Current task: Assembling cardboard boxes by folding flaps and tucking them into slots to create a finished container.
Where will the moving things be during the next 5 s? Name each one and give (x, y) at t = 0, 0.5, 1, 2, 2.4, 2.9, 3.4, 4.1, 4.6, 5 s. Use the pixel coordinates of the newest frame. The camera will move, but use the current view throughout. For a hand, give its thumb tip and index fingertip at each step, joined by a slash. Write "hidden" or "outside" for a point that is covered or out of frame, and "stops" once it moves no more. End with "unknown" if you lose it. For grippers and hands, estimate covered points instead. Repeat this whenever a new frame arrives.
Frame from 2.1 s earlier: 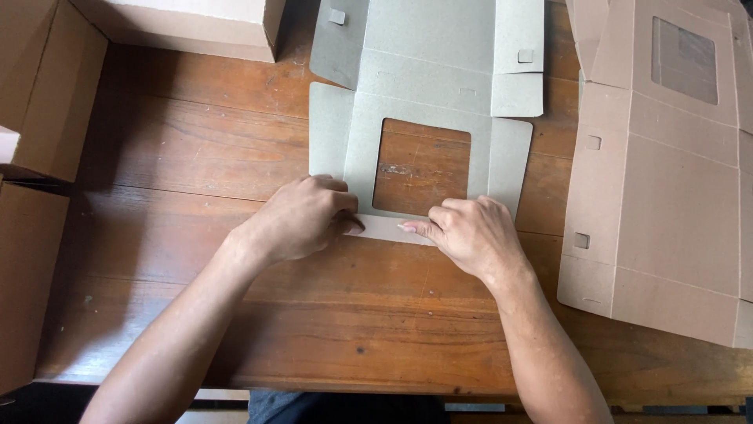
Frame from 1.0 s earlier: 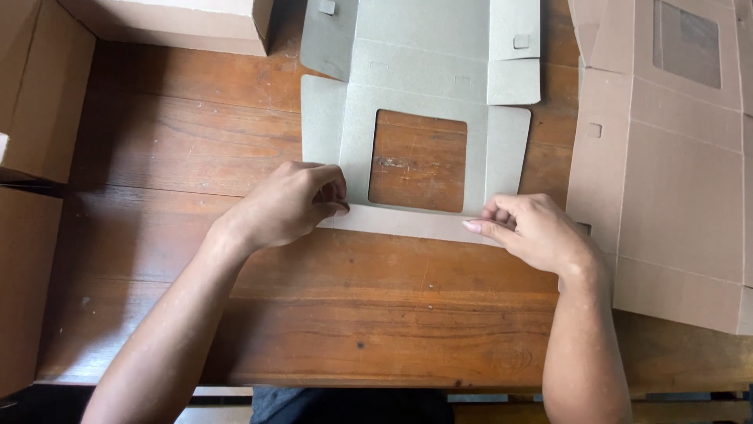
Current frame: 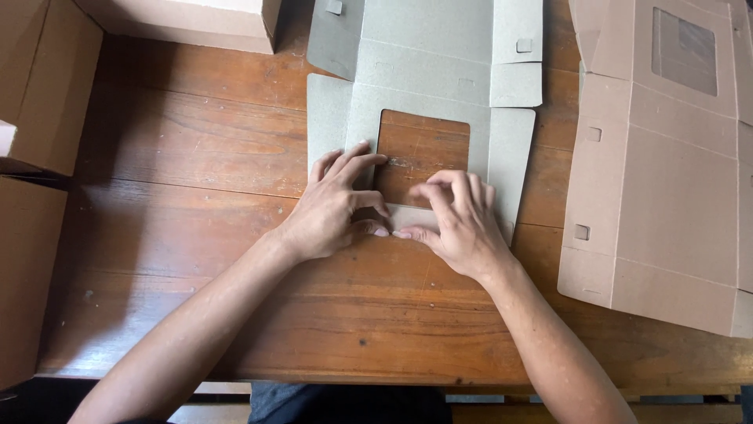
left hand: (385, 238)/(383, 219) (387, 236)/(385, 219) (389, 238)/(385, 219) (388, 231)/(386, 217) (385, 236)/(385, 220) (386, 237)/(386, 218) (386, 232)/(388, 206) (394, 215)/(396, 209) (392, 206)/(388, 210) (380, 198)/(378, 202)
right hand: (399, 231)/(414, 193) (406, 231)/(423, 166) (443, 246)/(463, 157) (426, 220)/(463, 139) (409, 218)/(450, 145) (461, 198)/(485, 159) (416, 233)/(421, 196) (413, 212)/(415, 197) (418, 200)/(410, 188) (425, 196)/(416, 185)

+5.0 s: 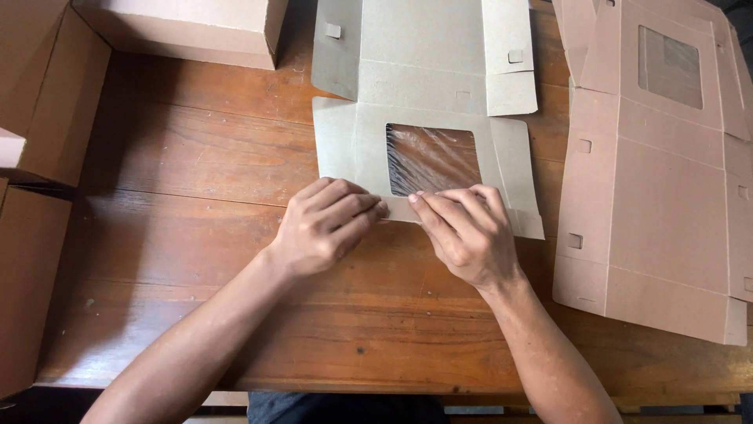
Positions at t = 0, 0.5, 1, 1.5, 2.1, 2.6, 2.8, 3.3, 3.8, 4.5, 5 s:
flat cardboard box blank with window: (424, 93) (424, 94) (420, 94) (420, 92) (421, 89) (415, 91) (415, 88) (419, 85) (418, 86) (423, 82) (419, 78)
left hand: (380, 210)/(377, 213) (364, 195)/(364, 197) (383, 215)/(380, 218) (389, 225)/(379, 235) (378, 217)/(376, 223) (384, 226)/(375, 236) (381, 225)/(372, 235) (387, 218)/(376, 226) (390, 219)/(383, 228) (358, 192)/(365, 191) (339, 177)/(348, 175)
right hand: (423, 208)/(414, 197) (432, 206)/(425, 194) (415, 212)/(407, 204) (401, 214)/(395, 204) (411, 225)/(404, 225) (406, 216)/(399, 214) (404, 215)/(400, 206) (402, 215)/(397, 199) (405, 209)/(395, 192) (422, 199)/(412, 182) (423, 201)/(420, 182)

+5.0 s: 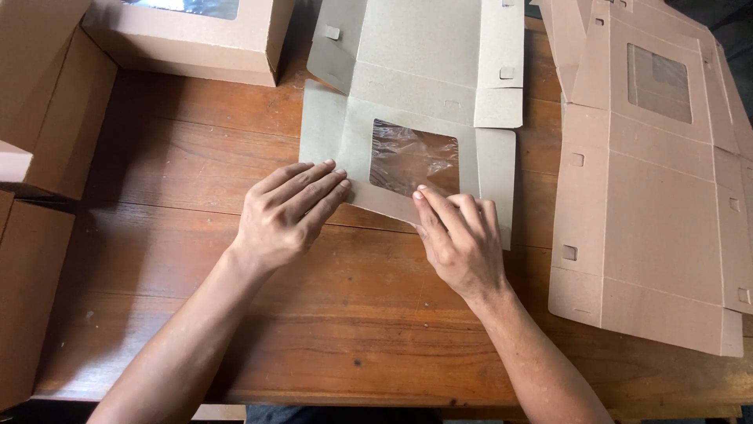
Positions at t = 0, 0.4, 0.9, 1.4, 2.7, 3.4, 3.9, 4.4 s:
flat cardboard box blank with window: (414, 95) (411, 94) (408, 93) (404, 89) (399, 86) (393, 84) (396, 84) (410, 98)
left hand: (337, 191)/(346, 189) (327, 185)/(338, 182) (322, 174)/(328, 177) (307, 164)/(316, 163) (294, 151)/(300, 152) (288, 149)/(296, 151) (314, 172)/(319, 171) (351, 202)/(352, 203)
right hand: (419, 214)/(416, 194) (422, 215)/(416, 194) (422, 216)/(417, 195) (421, 217)/(420, 194) (436, 221)/(434, 199) (442, 218)/(446, 198) (447, 212)/(449, 192) (423, 219)/(417, 201)

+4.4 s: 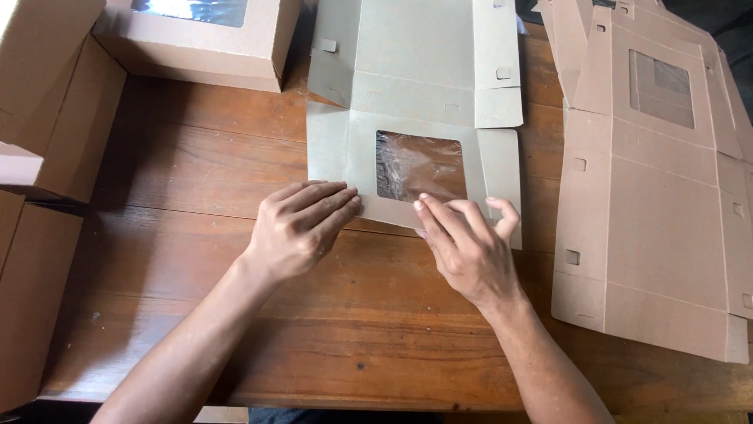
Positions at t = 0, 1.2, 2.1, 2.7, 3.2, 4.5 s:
left hand: (355, 205)/(356, 207) (369, 222)/(372, 225) (343, 200)/(340, 214) (369, 243)/(358, 180) (377, 255)/(371, 177) (373, 225)/(374, 204)
right hand: (426, 223)/(420, 205) (407, 230)/(402, 205) (468, 219)/(461, 202) (478, 214)/(461, 209) (476, 212)/(459, 206) (411, 257)/(432, 194)

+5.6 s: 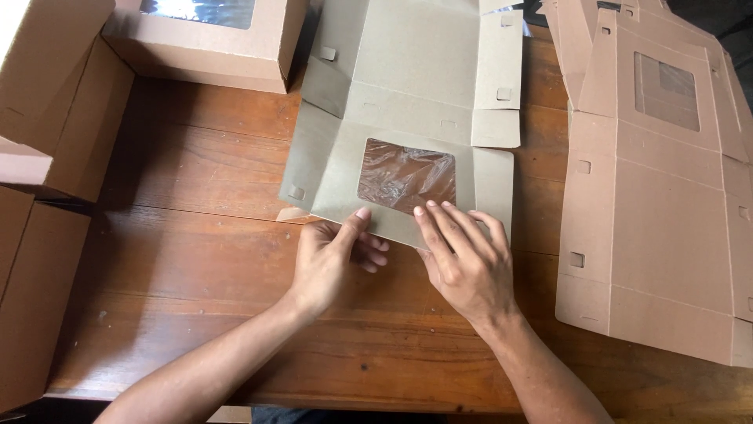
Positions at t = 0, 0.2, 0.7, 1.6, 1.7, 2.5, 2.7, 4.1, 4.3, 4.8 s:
flat cardboard box blank with window: (409, 117) (410, 115) (407, 120) (395, 115) (395, 115) (387, 112) (386, 112) (397, 113) (398, 114) (404, 115)
left hand: (366, 211)/(381, 248) (366, 215)/(381, 247) (384, 233)/(394, 268) (381, 224)/(385, 259) (390, 231)/(392, 264) (392, 233)/(393, 263) (395, 237)/(395, 264) (323, 187)/(326, 231) (319, 183)/(324, 227) (284, 164)/(301, 206)
right hand: (417, 244)/(416, 214) (408, 246)/(413, 212) (408, 245)/(399, 222) (411, 244)/(406, 218) (410, 244)/(405, 219) (409, 242)/(404, 223) (413, 241)/(404, 225) (433, 239)/(421, 226) (437, 238)/(425, 227) (451, 234)/(440, 224)

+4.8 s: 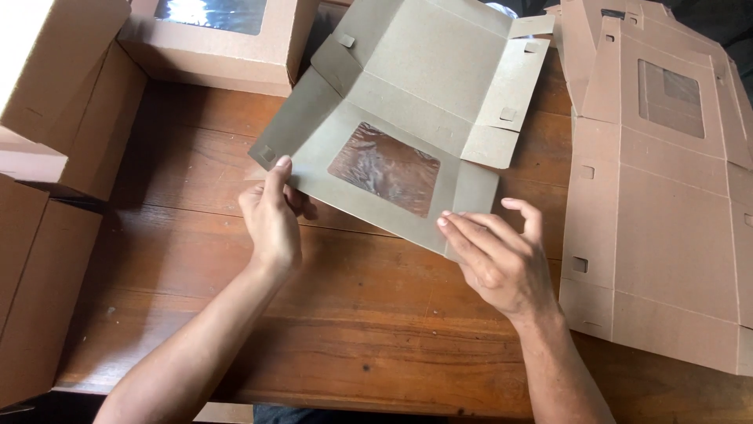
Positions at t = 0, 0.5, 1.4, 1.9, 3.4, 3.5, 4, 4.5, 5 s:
left hand: (290, 165)/(306, 207) (306, 173)/(317, 204) (342, 202)/(347, 221) (359, 210)/(365, 230) (389, 234)/(388, 278) (386, 232)/(382, 278) (361, 208)/(355, 252) (336, 189)/(342, 246) (300, 175)/(314, 228)
right hand: (453, 235)/(442, 225) (450, 238)/(435, 228) (439, 243)/(426, 231) (427, 247)/(418, 233) (424, 246)/(410, 231) (429, 245)/(412, 230) (443, 241)/(427, 230) (458, 235)/(445, 227) (465, 233)/(454, 224)

